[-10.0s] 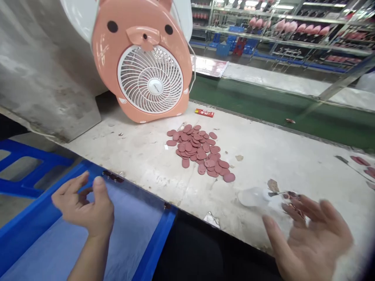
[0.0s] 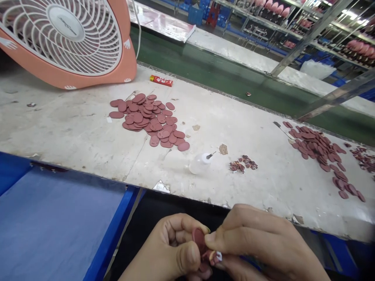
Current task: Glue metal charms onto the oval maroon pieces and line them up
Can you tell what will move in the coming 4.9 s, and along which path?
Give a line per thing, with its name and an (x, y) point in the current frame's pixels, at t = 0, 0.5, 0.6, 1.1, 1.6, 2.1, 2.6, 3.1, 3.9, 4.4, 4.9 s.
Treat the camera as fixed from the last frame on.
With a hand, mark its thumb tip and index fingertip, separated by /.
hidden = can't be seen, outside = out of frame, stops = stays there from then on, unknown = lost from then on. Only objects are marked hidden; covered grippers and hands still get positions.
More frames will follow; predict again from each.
oval maroon piece: (200, 245) (207, 264) (208, 269) (204, 245) (205, 235) (202, 237) (201, 233) (201, 238) (198, 256) (197, 243) (196, 232)
small metal charm: (213, 257) outside (225, 280) (215, 255) (216, 242) (212, 245) (210, 239) (209, 241) hidden hidden (209, 255)
left hand: (205, 250)/(206, 241) outside/(209, 245) outside/(207, 247) (209, 240)/(211, 239) (208, 228)/(210, 235) (205, 229)/(209, 237) (203, 228)/(208, 233) (204, 227)/(210, 233) (203, 272)/(202, 242) unknown
right hand: (220, 254)/(208, 249) (227, 274)/(216, 270) unknown

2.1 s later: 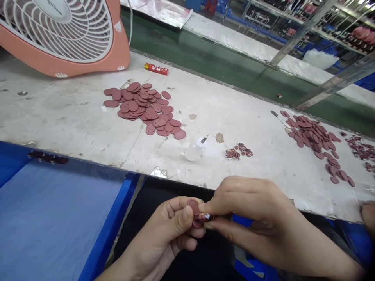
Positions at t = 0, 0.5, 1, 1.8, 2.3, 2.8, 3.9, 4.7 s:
oval maroon piece: (195, 213) (194, 210) (194, 214) (188, 226) (188, 215) (188, 206) (184, 204) (182, 206)
small metal charm: (203, 217) (202, 213) (200, 215) hidden hidden (199, 226) (186, 200) (186, 203)
left hand: (197, 206)/(202, 214) (196, 206)/(201, 211) (197, 204)/(202, 210) (192, 236)/(194, 215) unknown

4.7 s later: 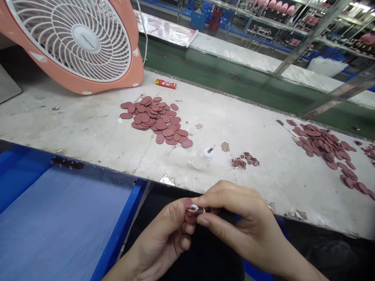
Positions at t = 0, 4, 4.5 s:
translucent glue bottle with needle tip: (202, 158) (202, 158) (225, 170)
left hand: (185, 202)/(191, 211) (109, 155)/(110, 149) (164, 146)/(164, 147)
right hand: (202, 219)/(192, 210) (197, 170)/(214, 148) (206, 168)/(210, 164)

